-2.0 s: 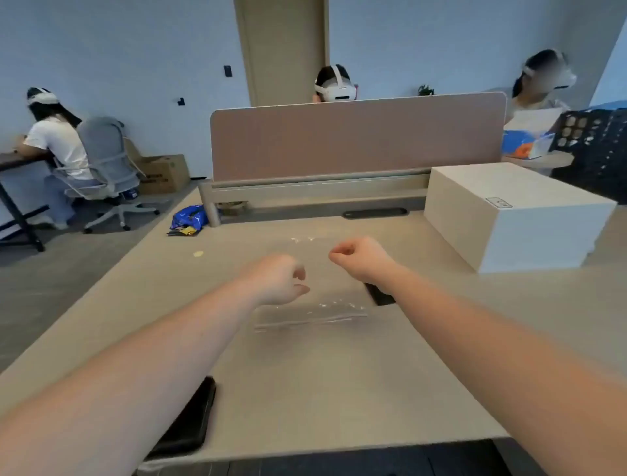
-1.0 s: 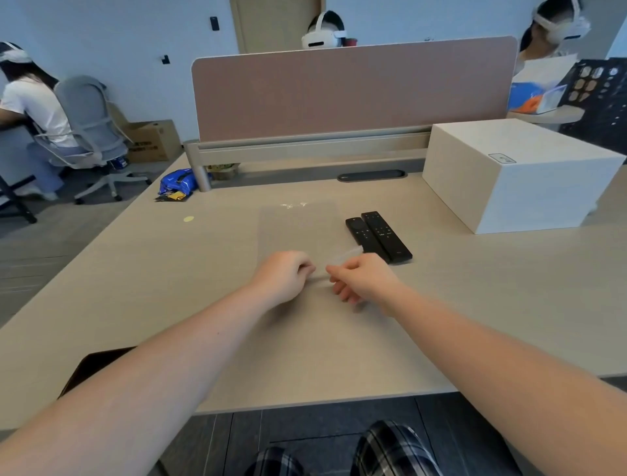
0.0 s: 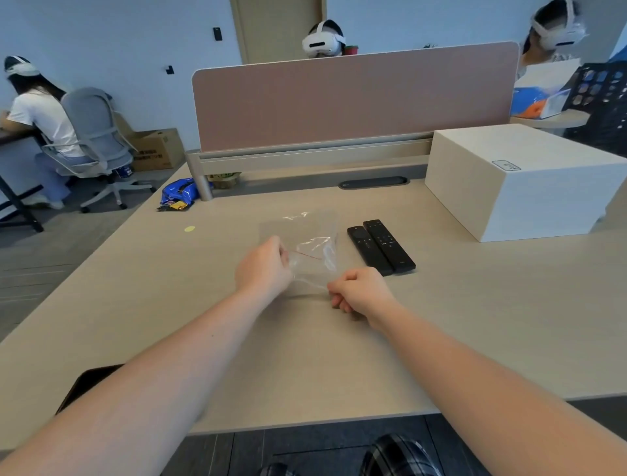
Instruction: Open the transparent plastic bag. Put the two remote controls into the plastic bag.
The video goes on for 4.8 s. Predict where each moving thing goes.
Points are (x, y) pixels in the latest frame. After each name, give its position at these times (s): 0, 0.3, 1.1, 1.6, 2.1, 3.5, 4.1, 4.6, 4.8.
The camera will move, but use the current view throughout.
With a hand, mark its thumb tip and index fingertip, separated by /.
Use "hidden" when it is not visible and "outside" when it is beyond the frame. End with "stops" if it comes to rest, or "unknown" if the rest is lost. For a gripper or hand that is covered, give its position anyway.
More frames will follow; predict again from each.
transparent plastic zip bag: (304, 252) (307, 249) (306, 240) (313, 247) (311, 248) (326, 241) (320, 234) (321, 235) (325, 241)
short black remote control: (368, 249) (368, 249) (368, 249) (366, 244) (360, 242) (329, 259) (304, 239) stops
left hand: (281, 254)/(282, 256) (284, 235)/(295, 247) (264, 234)/(274, 225) (275, 260)/(289, 244) (268, 269)/(290, 259) (301, 251)/(297, 260) (306, 258)/(306, 265) (303, 261)/(303, 268) (300, 262)/(301, 268)
right hand: (331, 289)/(333, 296) (335, 284)/(336, 296) (340, 272)/(338, 287) (378, 268)/(381, 269) (375, 265)/(378, 263) (333, 267)/(337, 268) (311, 264)/(320, 262) (322, 257)/(323, 263) (346, 257)/(353, 274)

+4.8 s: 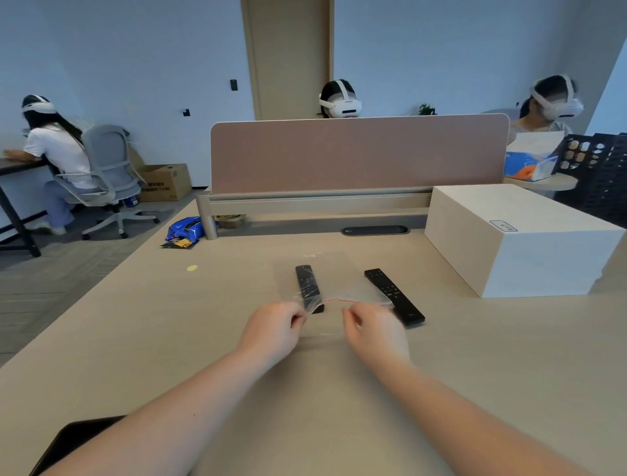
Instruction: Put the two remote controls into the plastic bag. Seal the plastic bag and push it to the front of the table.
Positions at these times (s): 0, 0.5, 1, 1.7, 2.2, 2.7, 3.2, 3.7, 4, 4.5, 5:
transparent plastic zip bag: (328, 292) (332, 297) (341, 298) (341, 296) (332, 291) (332, 289) (326, 297) stops
long black remote control: (395, 296) (393, 295) (376, 252) (393, 320) (347, 302) (328, 287) stops
left hand: (302, 313)/(303, 318) (303, 313)/(301, 319) (319, 296)/(315, 309) (319, 302)/(319, 314) (326, 304)/(324, 313) (325, 319)/(323, 325) (331, 345)/(324, 321) (297, 331)/(293, 335) (302, 355)/(297, 353) (308, 329)/(303, 336) (305, 331)/(299, 340)
right hand: (349, 309)/(356, 328) (404, 316)/(410, 308) (400, 265)/(400, 253) (421, 321)/(414, 312) (360, 313)/(362, 310) (350, 307)/(341, 306) (371, 312)/(366, 318) (378, 329)/(358, 295) (355, 339)/(348, 328) (344, 345)/(338, 341) (323, 337)/(325, 342)

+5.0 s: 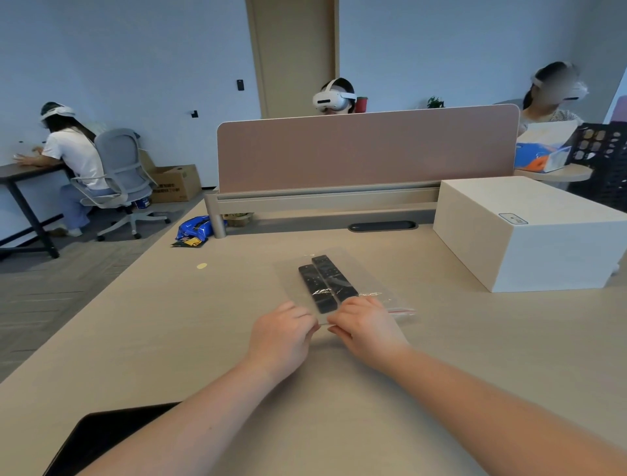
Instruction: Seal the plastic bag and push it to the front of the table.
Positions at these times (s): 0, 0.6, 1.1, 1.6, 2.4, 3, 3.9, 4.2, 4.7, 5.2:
transparent plastic zip bag: (335, 290) (334, 287) (333, 290) (332, 294) (340, 302) (345, 305) (402, 265) (410, 260) (410, 260) (417, 263)
short black remote control: (317, 288) (317, 288) (317, 288) (317, 288) (317, 288) (321, 288) (389, 254) (399, 252) stops
long black remote control: (335, 278) (335, 278) (335, 278) (335, 278) (335, 278) (339, 281) (404, 250) (414, 247) stops
left hand: (312, 326)/(306, 335) (310, 329)/(301, 340) (299, 345)/(299, 347) (285, 358)/(288, 357) (312, 351)/(296, 353) (305, 293)/(285, 278) (371, 251)/(372, 244) (383, 251)/(381, 248) (371, 256)/(366, 258) (365, 299)/(360, 307)
right hand: (330, 332)/(332, 337) (349, 328)/(341, 334) (371, 319)/(365, 328) (417, 321)/(405, 330) (428, 328)/(398, 310) (370, 277)/(384, 280) (448, 251)/(441, 249) (452, 251)/(446, 246) (432, 250)/(438, 252) (425, 297)/(436, 315)

